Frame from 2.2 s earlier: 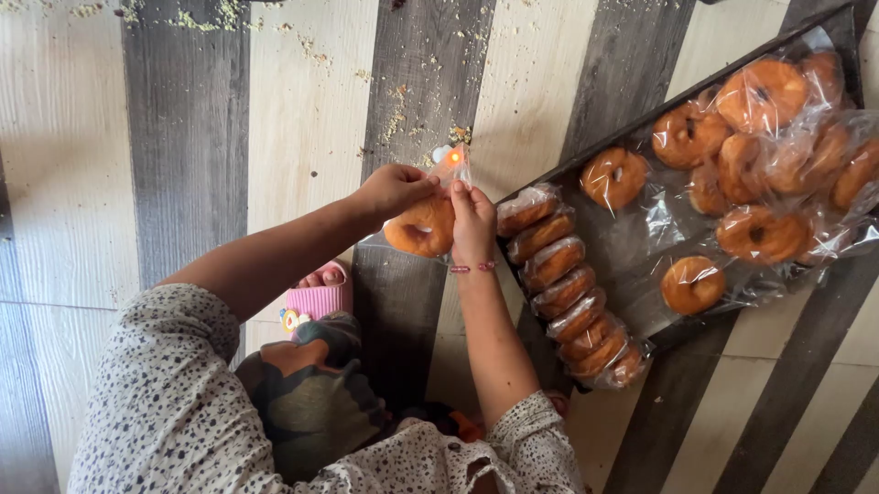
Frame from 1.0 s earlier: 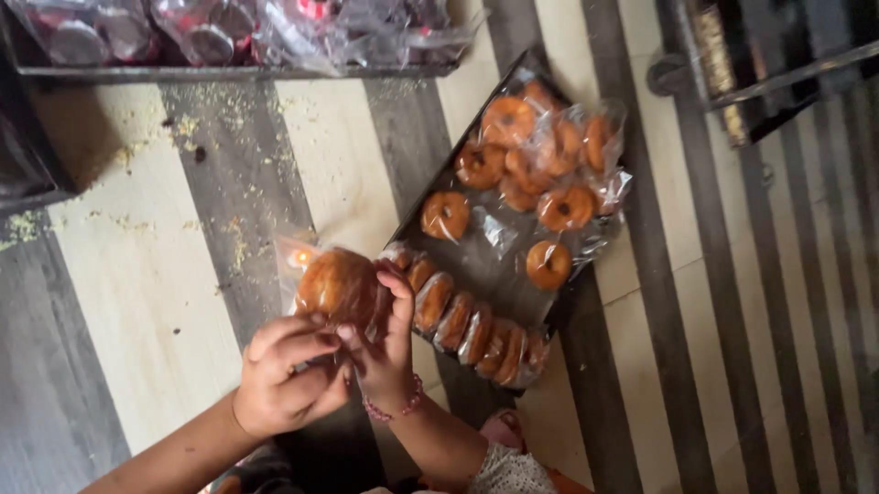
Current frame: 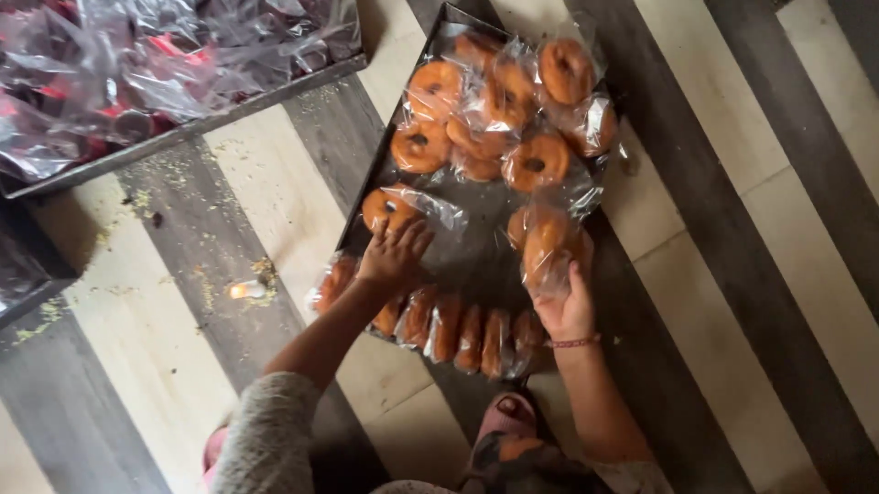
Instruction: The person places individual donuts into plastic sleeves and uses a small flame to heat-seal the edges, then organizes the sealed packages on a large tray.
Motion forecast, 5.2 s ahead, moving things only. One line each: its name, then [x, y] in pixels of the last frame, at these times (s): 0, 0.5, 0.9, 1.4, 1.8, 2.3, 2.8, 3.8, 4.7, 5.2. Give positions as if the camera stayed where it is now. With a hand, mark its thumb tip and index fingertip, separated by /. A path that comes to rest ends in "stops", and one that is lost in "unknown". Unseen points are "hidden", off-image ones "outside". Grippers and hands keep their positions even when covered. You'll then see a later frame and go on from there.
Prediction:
donut in plastic sleeve: [552, 250] [463, 226] [382, 212] [364, 257] stops
donut in plastic sleeve: [393, 210] [390, 290] [315, 326] [377, 332] [386, 308] [385, 352] [388, 392] [454, 358] [435, 359] [432, 343]
left hand: [434, 280]/[429, 231] [369, 305]/[353, 305] [311, 395]/[320, 383] [343, 399]/[340, 393] [354, 371]/[367, 356] [360, 396]/[368, 388] [335, 471]/[358, 451] [342, 397]/[347, 379] [341, 347]/[348, 356] [339, 328]/[352, 334]
right hand: [577, 261]/[570, 235] [454, 235]/[483, 203] [377, 231]/[397, 185] [399, 360]/[372, 329] [424, 334]/[429, 330] [414, 359]/[412, 357] [364, 446]/[347, 413] [338, 385]/[339, 376] [362, 340]/[360, 339] [365, 314]/[361, 321]

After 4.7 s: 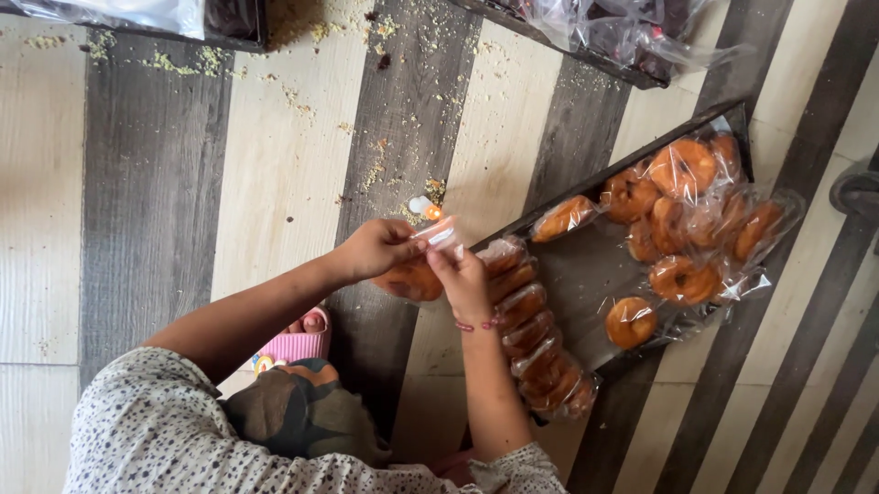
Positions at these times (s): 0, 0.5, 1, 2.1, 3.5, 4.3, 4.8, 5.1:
black baking tray: [618, 254] [618, 254] [618, 254] [618, 254] [618, 254] [618, 254] [626, 251] [640, 284]
donut in plastic sleeve: [411, 276] [413, 260] [416, 259] [413, 268] [498, 263] [590, 253] [748, 317] [748, 317]
left hand: [424, 246]/[417, 255] [420, 225]/[420, 234] [423, 223]/[424, 234] [411, 239]/[416, 244] [507, 264]/[497, 271] [499, 221]/[490, 205] [437, 289]/[424, 276] [458, 269]/[450, 263]
right hand: [438, 251]/[434, 247] [445, 227]/[434, 229] [447, 224]/[436, 224] [436, 247]/[431, 249] [647, 379]/[645, 364] [610, 308]/[617, 308] [608, 286]/[611, 287] [586, 334]/[599, 336]

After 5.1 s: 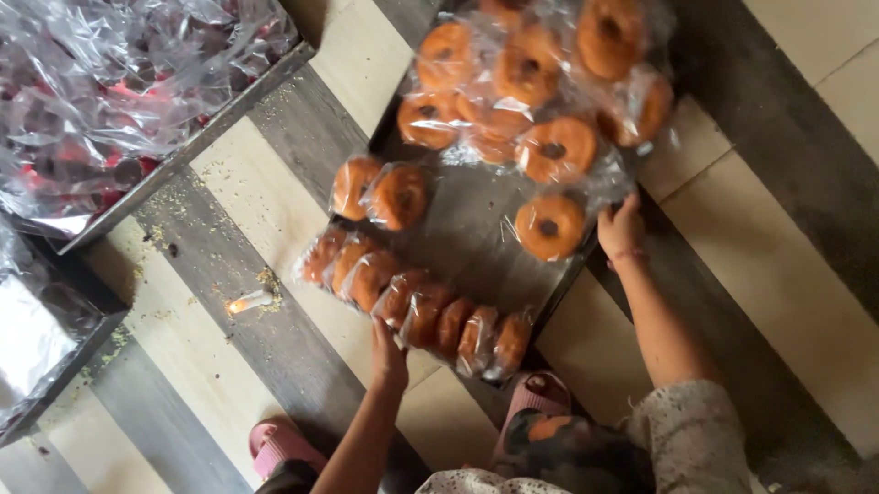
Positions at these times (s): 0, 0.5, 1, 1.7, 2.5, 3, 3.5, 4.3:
black baking tray: [488, 172] [509, 195] [465, 177] [487, 189] [553, 199] stops
donut in plastic sleeve: [610, 34] [610, 34] [610, 34] [610, 34] [552, 267] [539, 299] [538, 323] [505, 356]
left hand: [374, 321]/[386, 311] [381, 245]/[354, 222] [475, 330]/[468, 288] [450, 304]/[443, 300] [562, 325]/[556, 258] [565, 328]/[573, 315] [545, 355]/[539, 353] [550, 390]/[552, 378]
right hand: [604, 206]/[627, 189] [559, 298]/[554, 301] [484, 347]/[476, 346] [696, 309]/[676, 302] [624, 316]/[633, 308] [609, 334]/[617, 324] [620, 316]/[607, 321] [613, 313]/[650, 284]

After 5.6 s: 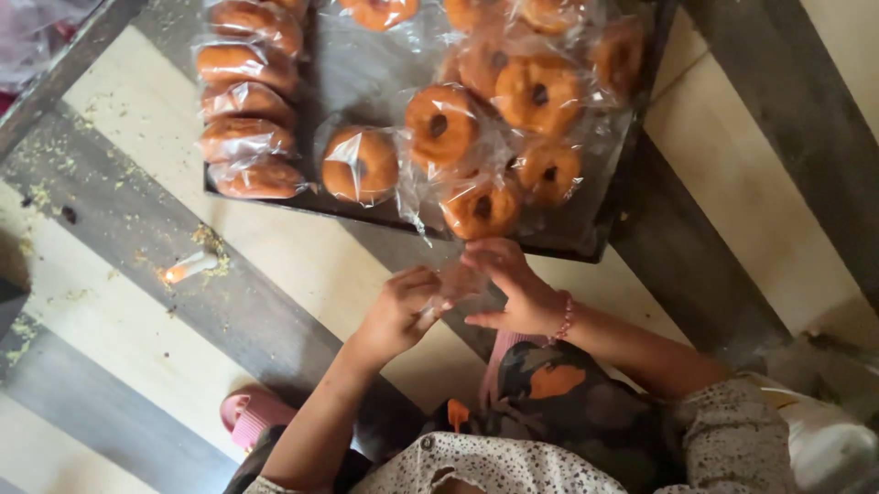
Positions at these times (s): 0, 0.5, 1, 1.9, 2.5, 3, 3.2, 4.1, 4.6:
donut in plastic sleeve: [456, 284] [408, 298] [352, 397] [323, 340] [323, 325] [322, 328] [319, 327] [312, 370] [256, 379]
left hand: [452, 306]/[441, 300] [404, 294]/[411, 298] [387, 377]/[387, 351] [319, 290]/[337, 286] [322, 274]/[341, 272] [320, 278]/[342, 272] [323, 275]/[344, 268] [371, 324]/[383, 327] [346, 355]/[348, 353]
right hand: [469, 319]/[464, 259] [429, 316]/[422, 304] [395, 358]/[383, 350] [334, 268]/[340, 271] [335, 249]/[342, 254] [345, 245]/[352, 249] [342, 246]/[349, 251] [396, 322]/[400, 323] [379, 329]/[385, 302]

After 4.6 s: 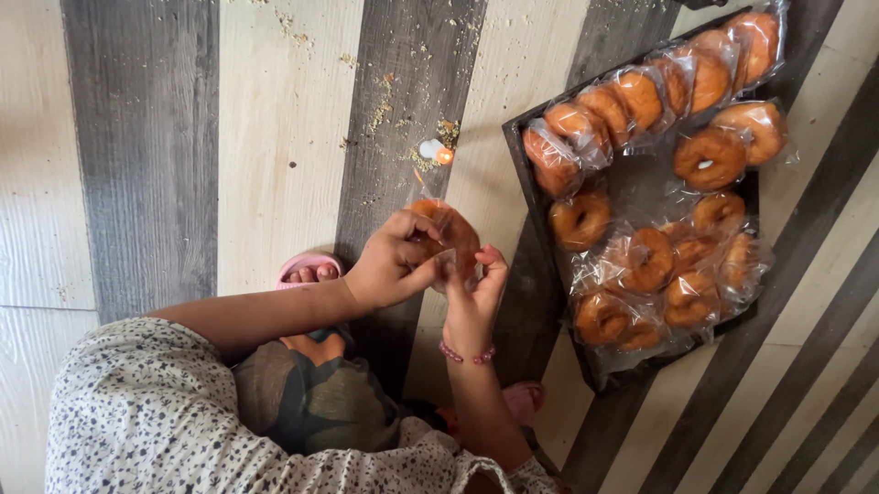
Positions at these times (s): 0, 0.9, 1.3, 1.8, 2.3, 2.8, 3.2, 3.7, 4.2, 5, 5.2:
donut in plastic sleeve: [444, 237] [603, 294] [651, 362] [611, 345] [593, 350] [604, 347] stops
donut in plastic sleeve: [640, 332] [640, 332] [640, 332] [640, 332] [640, 332] [640, 332] [645, 320] [642, 356] [596, 356] [573, 351] [569, 350]
left hand: [437, 267]/[432, 265] [536, 363]/[537, 345] [532, 327]/[553, 318] [525, 287]/[544, 276] [536, 283]/[554, 271] [521, 285]/[553, 272] [556, 304]/[583, 307] [579, 355]/[583, 360] [520, 362]/[532, 356] [503, 382]/[507, 375] [504, 396]/[498, 377]
right hand: [450, 266]/[477, 254] [582, 329]/[562, 282] [626, 375]/[640, 364] [557, 340]/[566, 326] [537, 351]/[559, 340] [594, 292]/[603, 289] [597, 321]/[603, 322] [577, 375]/[584, 378] [555, 390]/[563, 392] [546, 400]/[549, 397] [545, 399]/[549, 394]

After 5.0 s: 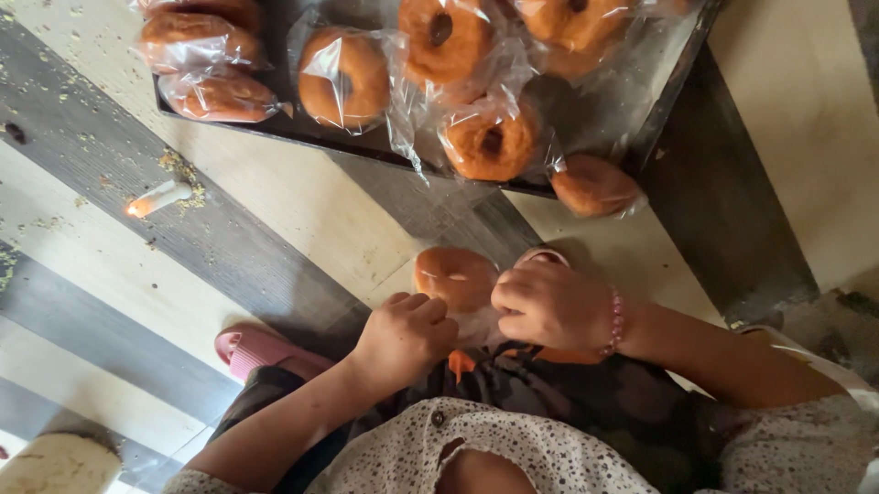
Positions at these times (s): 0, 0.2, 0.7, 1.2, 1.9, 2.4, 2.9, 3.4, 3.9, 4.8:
small white candle: [161, 198] [161, 198] [161, 198] [161, 198] [161, 198] [161, 198] [161, 198] [161, 198] [144, 205] [200, 185]
donut in plastic sleeve: [455, 279] [451, 280] [471, 276] [476, 282] [479, 306] [446, 290] [454, 303] [469, 292] [478, 294] [476, 294]
left hand: [449, 345]/[436, 341] [462, 358]/[436, 346] [463, 364]/[430, 346] [449, 344]/[464, 329] [461, 353]/[485, 332] [445, 331]/[462, 316] [457, 279]/[460, 279] [299, 246]/[293, 240] [207, 198]/[159, 195] [247, 181]/[227, 168]
right hand: [513, 333]/[519, 325] [517, 330]/[521, 320] [510, 346]/[524, 334] [496, 321]/[493, 299] [482, 291]/[477, 276] [474, 319]/[467, 305] [470, 311]/[467, 293] [507, 309]/[496, 301] [514, 312]/[505, 303] [514, 312]/[503, 305]

